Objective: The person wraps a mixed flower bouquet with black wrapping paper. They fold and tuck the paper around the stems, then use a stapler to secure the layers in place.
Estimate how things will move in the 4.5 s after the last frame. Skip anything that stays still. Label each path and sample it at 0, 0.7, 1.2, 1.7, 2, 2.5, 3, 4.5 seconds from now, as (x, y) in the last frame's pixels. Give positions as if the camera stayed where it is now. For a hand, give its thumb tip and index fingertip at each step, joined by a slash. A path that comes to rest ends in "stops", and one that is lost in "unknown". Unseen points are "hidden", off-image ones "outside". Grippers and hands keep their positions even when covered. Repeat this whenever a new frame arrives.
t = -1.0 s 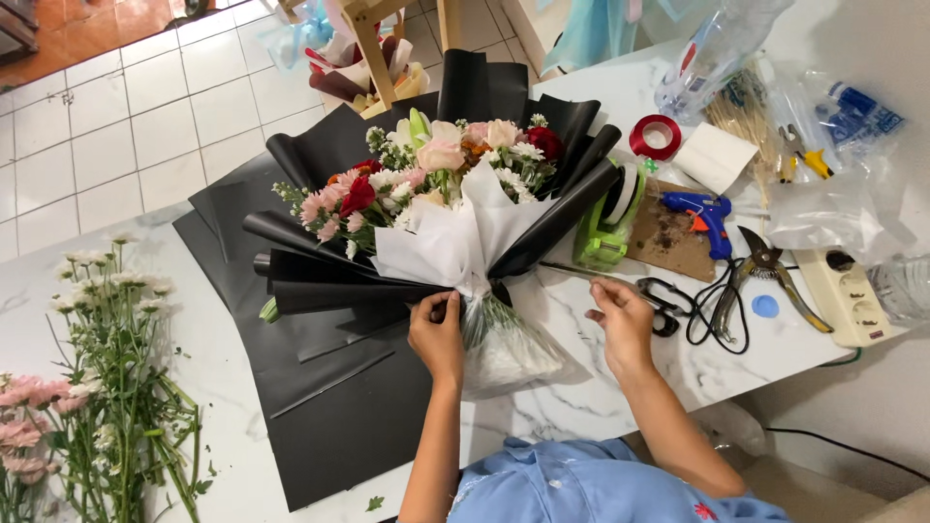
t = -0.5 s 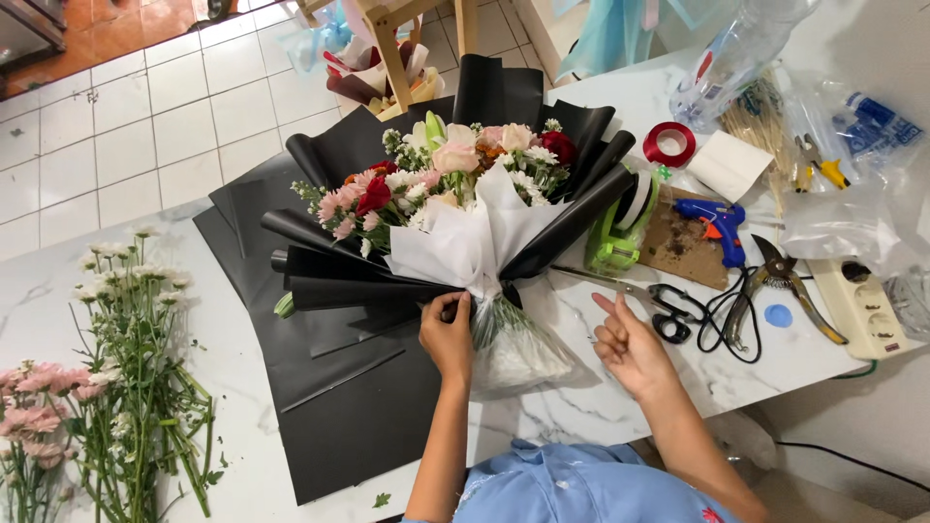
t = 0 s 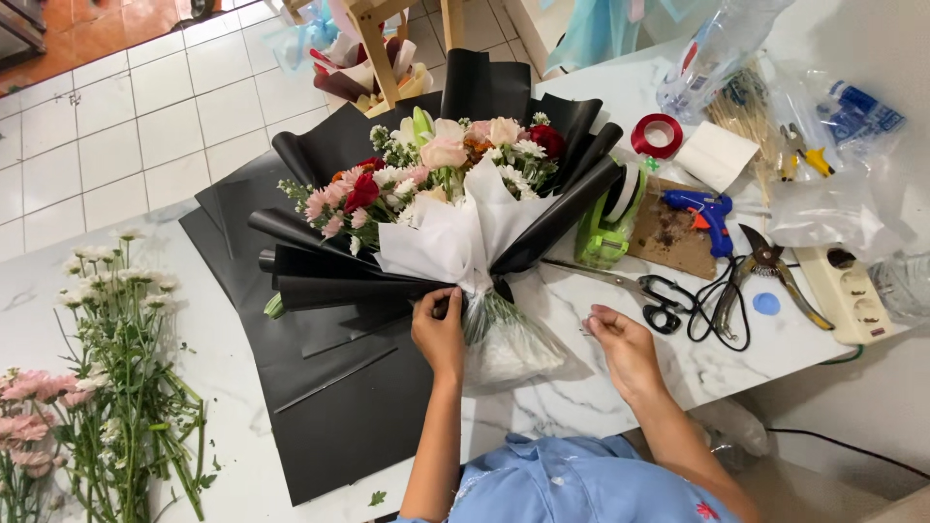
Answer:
strip of clear tape: hidden hidden (604, 267) (459, 293) (449, 288) (445, 289) (450, 286) (483, 287)
right hand: (593, 321)/(593, 315) (604, 283)/(612, 262) (607, 264)/(613, 263) (479, 302)/(470, 299) (462, 281)/(459, 286) (457, 289)/(454, 293) (464, 289)/(464, 297) (504, 279)/(510, 279)

